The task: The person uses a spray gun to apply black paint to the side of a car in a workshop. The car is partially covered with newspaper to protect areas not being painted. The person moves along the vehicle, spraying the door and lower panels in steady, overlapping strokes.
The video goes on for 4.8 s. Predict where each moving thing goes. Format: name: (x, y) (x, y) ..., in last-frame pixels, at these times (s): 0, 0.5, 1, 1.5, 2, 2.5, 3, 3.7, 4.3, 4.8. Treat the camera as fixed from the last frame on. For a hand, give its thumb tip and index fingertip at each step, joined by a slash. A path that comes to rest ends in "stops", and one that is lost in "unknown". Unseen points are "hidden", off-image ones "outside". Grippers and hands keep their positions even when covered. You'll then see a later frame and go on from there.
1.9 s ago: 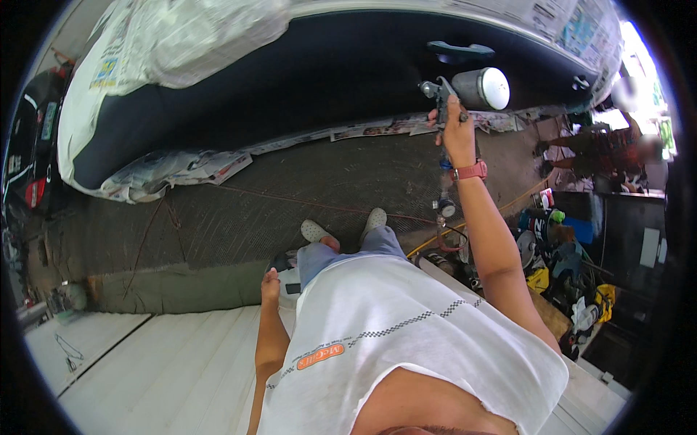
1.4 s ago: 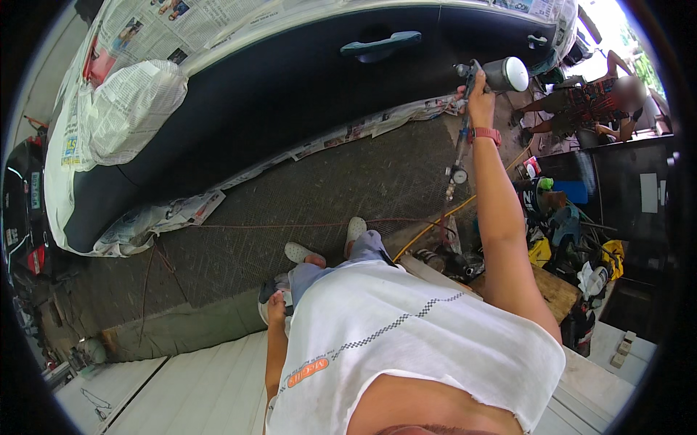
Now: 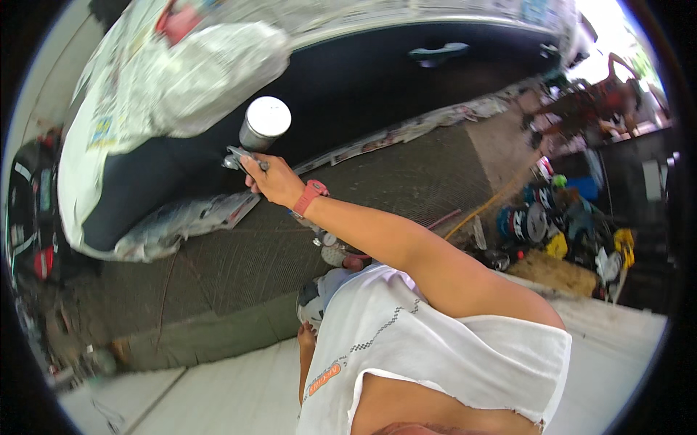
metal spray gun with paint cup: (254, 145) (485, 98) (506, 119) (522, 89) (535, 82) (550, 60) (577, 82) (565, 87) (551, 89) (571, 96)
left hand: (305, 317)/(310, 319) (286, 271)/(286, 274) (461, 171)/(454, 167) (515, 136)/(513, 137) (531, 122)/(531, 126) (431, 169)/(424, 180) (474, 185)/(465, 191) (506, 216)/(499, 219) (510, 203)/(503, 205) (510, 189)/(504, 190)
right hand: (251, 157)/(250, 168) (475, 99)/(463, 101) (504, 124)/(498, 114) (537, 91)/(521, 95) (545, 80)/(533, 81) (554, 62)/(541, 63) (578, 81)/(568, 81) (566, 89)/(557, 92) (554, 94)/(545, 89) (572, 95)/(562, 95)

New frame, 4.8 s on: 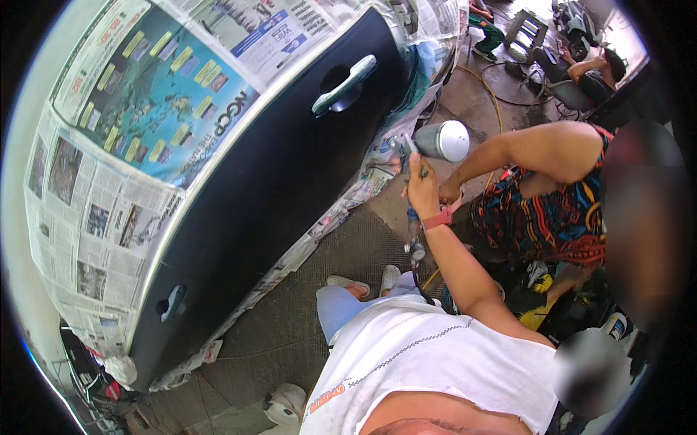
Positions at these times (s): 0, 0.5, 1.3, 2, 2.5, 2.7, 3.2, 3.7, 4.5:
metal spray gun with paint cup: (421, 148) (375, 140) (405, 99) (439, 91) (448, 79) (384, 116) (238, 248) (296, 253) (323, 230)
left hand: (337, 356)/(337, 353) (350, 234)/(352, 221) (416, 166)/(412, 170) (454, 157)/(455, 153) (399, 202)/(394, 192) (399, 195)/(403, 188) (288, 295)/(290, 294) (315, 312)/(314, 296) (300, 359)/(300, 358)
right hand: (414, 153)/(400, 161) (373, 152)/(360, 157) (407, 105)/(390, 120) (445, 92)/(429, 108) (451, 81)/(434, 92) (390, 124)/(378, 145) (227, 275)/(224, 265) (290, 272)/(290, 269) (316, 251)/(313, 244)

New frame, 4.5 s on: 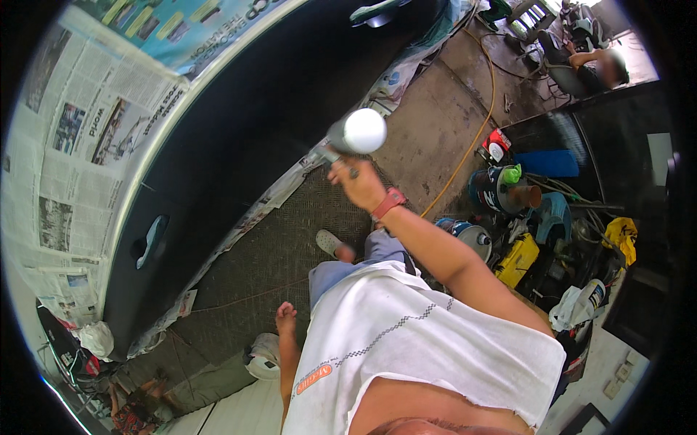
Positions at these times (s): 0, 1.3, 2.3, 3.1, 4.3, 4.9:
metal spray gun with paint cup: (343, 142) (483, 36) (391, 140) (366, 137) (408, 111) (312, 174)
left hand: (290, 303)/(289, 302) (319, 275)/(311, 273) (388, 180)/(389, 178) (364, 186)/(365, 183) (345, 259)/(342, 257) (322, 313)/(319, 311)
right hand: (335, 165)/(328, 160) (478, 33)/(463, 39) (389, 144)/(379, 147) (357, 147)/(351, 156) (403, 114)/(397, 124) (306, 190)/(305, 189)

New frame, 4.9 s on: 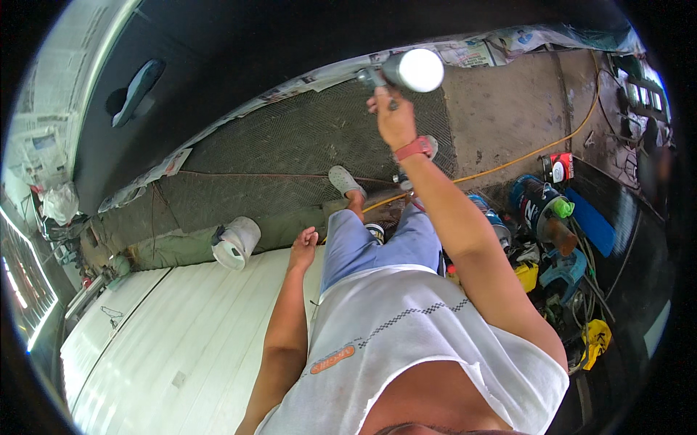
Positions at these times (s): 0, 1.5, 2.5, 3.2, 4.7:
metal spray gun with paint cup: (392, 76) (513, 63) (498, 52) (632, 99) (628, 89)
left hand: (316, 235)/(313, 229) (372, 173)/(368, 158) (462, 151)/(466, 125) (307, 235)/(311, 233) (315, 221)/(313, 215)
right hand: (376, 90)/(373, 88) (504, 70)/(482, 82) (489, 67)/(463, 82) (634, 88)/(611, 77) (629, 94)/(601, 86)

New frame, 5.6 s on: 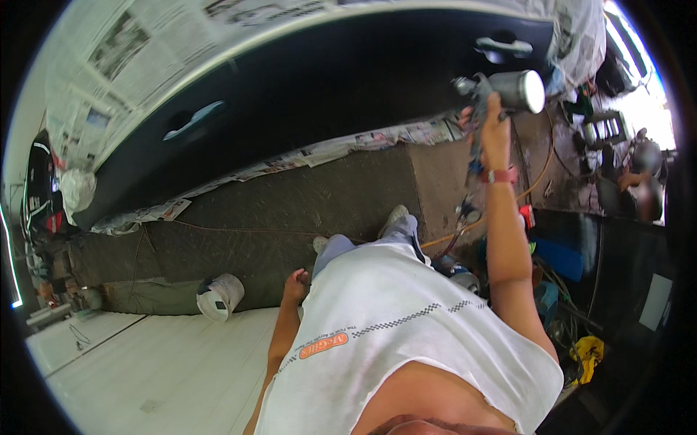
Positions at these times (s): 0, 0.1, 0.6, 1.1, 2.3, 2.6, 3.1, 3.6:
metal spray gun with paint cup: (493, 91) (446, 91) (265, 103) (478, 68) (497, 133) (530, 135) (395, 128) (286, 150)
left hand: (308, 273)/(303, 270) (299, 270)/(296, 267) (274, 292)/(276, 295) (294, 273)/(296, 275) (332, 247)/(325, 246) (350, 221)/(341, 215) (379, 207)/(373, 194) (315, 214)/(321, 202)
right hand: (493, 94)/(472, 101) (442, 95)/(424, 105) (261, 109)/(258, 125) (478, 72)/(457, 81) (497, 142)/(482, 151) (525, 128)/(511, 131) (390, 140)/(383, 148) (277, 168)/(278, 178)

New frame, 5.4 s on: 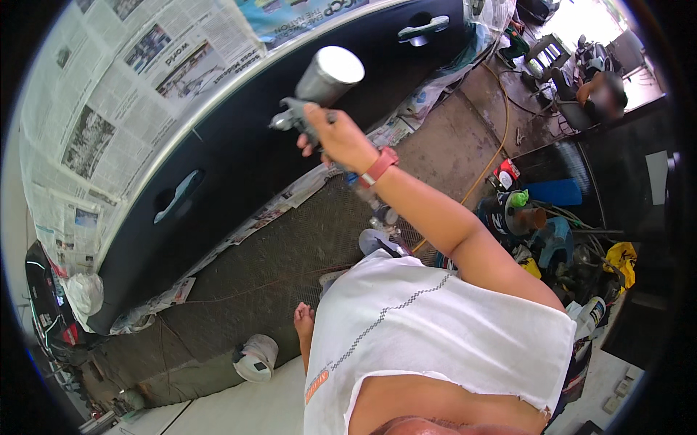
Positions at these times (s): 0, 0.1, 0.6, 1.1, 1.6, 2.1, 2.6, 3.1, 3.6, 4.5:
metal spray gun with paint cup: (308, 99) (379, 72) (501, 60) (479, 86) (320, 158) (335, 163) (459, 102) (405, 141) (299, 204) (392, 157)
left hand: (305, 309)/(307, 311) (310, 305)/(308, 303) (316, 304)/(311, 302) (332, 254)/(325, 248) (344, 216)/(344, 206) (350, 224)/(350, 214) (321, 289)/(313, 287) (320, 309)/(313, 304) (291, 329)/(286, 326) (339, 289)/(334, 284)
right hand: (304, 112)/(295, 131) (373, 77)/(358, 91) (501, 57)/(483, 64) (474, 86)/(460, 95) (319, 177)/(312, 162) (330, 177)/(323, 184) (459, 100)/(444, 110) (396, 150)/(390, 151) (296, 219)/(296, 212) (382, 166)/(385, 159)

